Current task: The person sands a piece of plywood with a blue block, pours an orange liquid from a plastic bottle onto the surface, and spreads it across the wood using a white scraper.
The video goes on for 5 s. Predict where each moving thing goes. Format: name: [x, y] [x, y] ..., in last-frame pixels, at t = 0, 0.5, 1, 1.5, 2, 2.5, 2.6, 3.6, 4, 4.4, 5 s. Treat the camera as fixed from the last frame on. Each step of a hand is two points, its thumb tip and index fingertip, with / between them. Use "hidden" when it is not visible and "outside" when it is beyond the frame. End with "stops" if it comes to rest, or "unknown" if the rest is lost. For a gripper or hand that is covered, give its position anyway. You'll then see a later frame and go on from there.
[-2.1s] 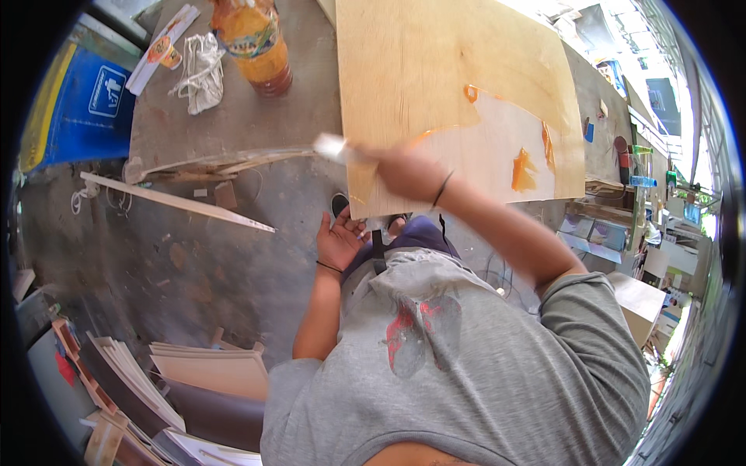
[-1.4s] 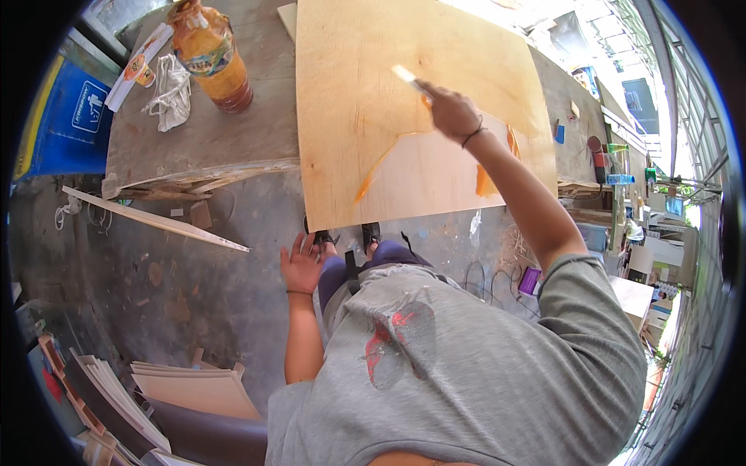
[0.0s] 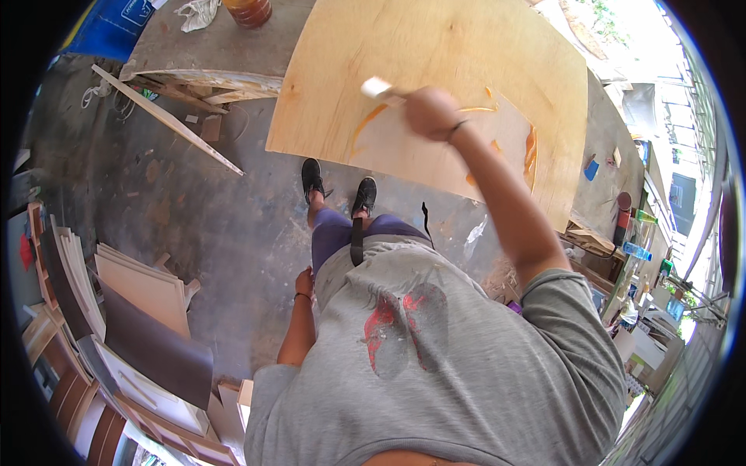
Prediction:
white scraper: [378, 89] [519, 81] [369, 184] [458, 112] [534, 107] [513, 144] [547, 120] [508, 195] [522, 220] [520, 207] [501, 140]
left hand: [309, 264]/[314, 268] [308, 259]/[313, 261] [315, 255]/[316, 257] [323, 273]/[326, 276] [336, 295]/[338, 294] [357, 305]/[360, 304] [356, 302]/[357, 299] [410, 293]/[408, 292] [414, 289]/[413, 290] [409, 287]/[408, 287] [414, 314]/[411, 312]
right hand: [412, 111]/[390, 99] [522, 89]/[511, 71] [414, 196]/[385, 180] [483, 139]/[463, 120] [539, 122]/[530, 103] [519, 156]/[505, 143] [547, 130]/[537, 112] [537, 206]/[517, 194] [546, 225]/[529, 220] [544, 215]/[531, 205] [517, 143]/[498, 145]

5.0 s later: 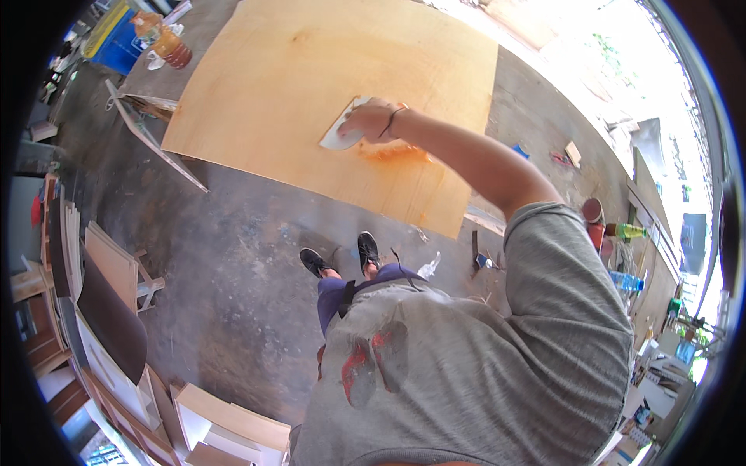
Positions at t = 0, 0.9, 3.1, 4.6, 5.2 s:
white scraper: [343, 128] [427, 180] hidden hidden [113, 22]
left hand: [325, 342]/[325, 341] [293, 304]/[296, 306] [217, 261]/[220, 263] [170, 33]/[164, 22] [170, 30]/[166, 20]
right hand: [366, 129]/[343, 136] [456, 178]/[428, 172] outside [144, 10]/outside [168, 16]/[161, 9]

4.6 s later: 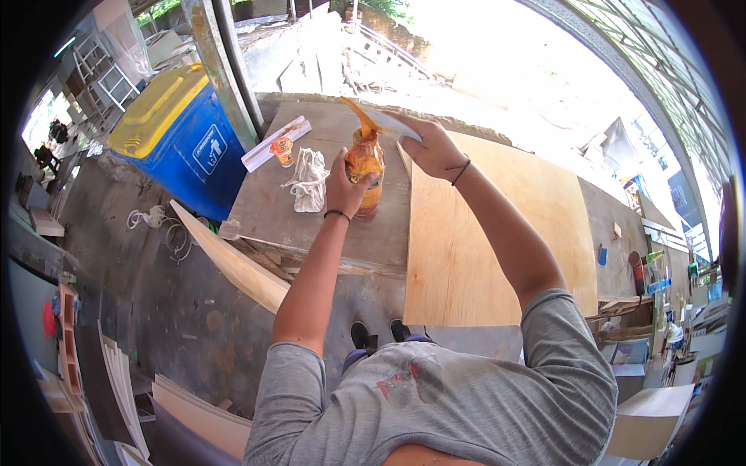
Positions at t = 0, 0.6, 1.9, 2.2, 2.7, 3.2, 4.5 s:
white scraper: [380, 120] [374, 135] [366, 137] [360, 139] [246, 129] [223, 148] [214, 155]
plastic bottle of orange liquid: [365, 170] [365, 171] [372, 174] [368, 174] [271, 177] [248, 187] [265, 190]
left hand: [375, 175]/[341, 151] [376, 172]/[348, 150] [392, 181]/[359, 160] [387, 182]/[350, 160] [290, 170]/[257, 161] [263, 176]/[230, 171] [378, 333]/[380, 342]
right hand: [406, 140]/[385, 111] [422, 163]/[393, 143] [397, 124]/[414, 118] [395, 125]/[408, 119] [445, 135]/[442, 132] [494, 229]/[491, 224] [571, 248]/[565, 247]

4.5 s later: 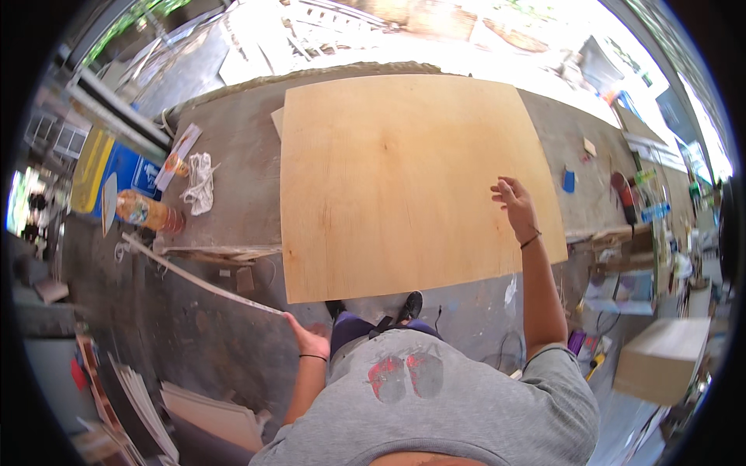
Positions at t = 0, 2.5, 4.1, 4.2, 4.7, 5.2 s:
plywood panel: [414, 181] [640, 303] [564, 267] [558, 258] [544, 259] [548, 257]
left hand: [280, 312]/[304, 317] [336, 327]/[369, 258] [484, 249]/[484, 247] [477, 258]/[473, 255] [474, 257]/[467, 255] [482, 250]/[469, 252]

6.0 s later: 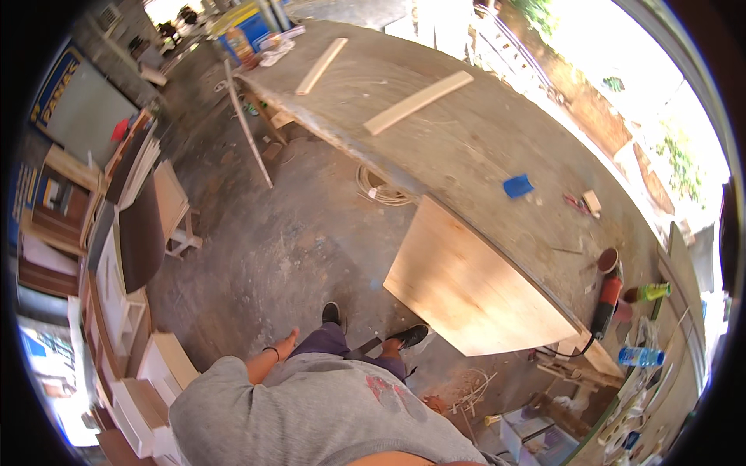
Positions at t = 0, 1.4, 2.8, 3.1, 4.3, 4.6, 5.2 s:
plywood panel: [247, 126] [247, 126] [247, 126] [251, 117] [257, 112] [238, 85] [250, 122]
flat wooden strip: [420, 101] [425, 100] [353, 52] stops
left hand: [296, 330]/[293, 341] [300, 116]/[290, 104] [231, 174]/[235, 183] [244, 165]/[259, 166] [257, 155]/[270, 144] [231, 156]/[251, 144] [210, 166]/[222, 159]
right hand: [417, 394]/[420, 393] [388, 137]/[411, 131] [232, 88]/[236, 92] [209, 84]/[216, 85] [176, 93]/[183, 80] [154, 51]/[159, 39] [198, 28]/[211, 29]

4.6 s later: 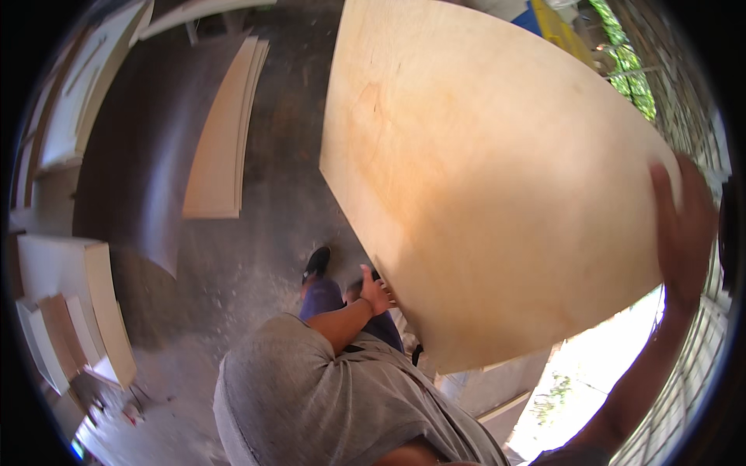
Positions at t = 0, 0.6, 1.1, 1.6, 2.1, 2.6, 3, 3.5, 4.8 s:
plywood panel: [490, 186] [441, 274] [476, 376] [479, 405] [471, 372] [461, 362] [456, 363] [436, 375] [471, 367]
left hand: [369, 262]/[400, 275] [335, 247]/[358, 256] [364, 357]/[375, 371] [386, 379]/[391, 395] [386, 385]/[396, 395] [380, 393]/[390, 398] [383, 398]/[392, 402] [388, 403]/[395, 405] [440, 365]/[433, 358]
right hand: [669, 192]/[686, 182] outside outside outside outside [519, 440]/[508, 441] [520, 434]/[520, 432] outside outside/[405, 465]

